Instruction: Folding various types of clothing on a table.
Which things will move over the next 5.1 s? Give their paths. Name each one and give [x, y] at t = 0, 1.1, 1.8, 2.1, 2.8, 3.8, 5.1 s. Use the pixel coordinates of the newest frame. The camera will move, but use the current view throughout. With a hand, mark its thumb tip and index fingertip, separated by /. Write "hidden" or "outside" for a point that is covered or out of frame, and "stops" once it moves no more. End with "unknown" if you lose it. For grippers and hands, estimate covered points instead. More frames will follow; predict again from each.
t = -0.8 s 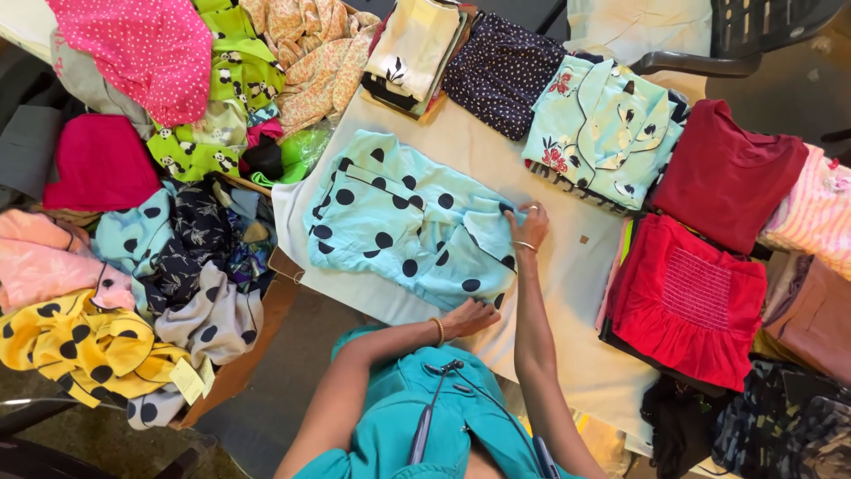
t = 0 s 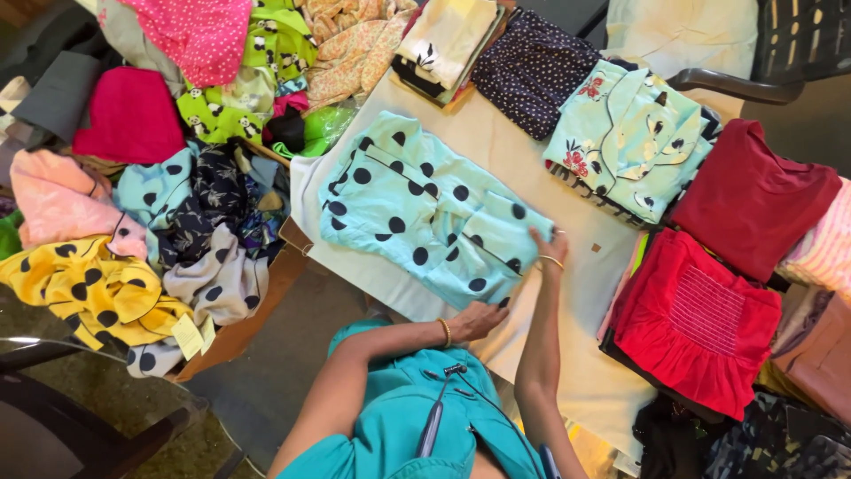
light blue polka dot shirt: [439, 216] [424, 212] [423, 220] [421, 217] [547, 191] [483, 239] [696, 101]
left hand: [493, 323]/[504, 314] [326, 223]/[324, 214] [387, 242]/[395, 228] [471, 239]/[487, 247] [540, 126]/[537, 128] [425, 226]/[414, 198] [623, 90]/[618, 87]
right hand: [536, 227]/[555, 226] [447, 180]/[476, 173] [422, 270]/[438, 277] [415, 280]/[429, 285] [572, 249]/[587, 251] [481, 299]/[498, 313] [761, 176]/[766, 177]

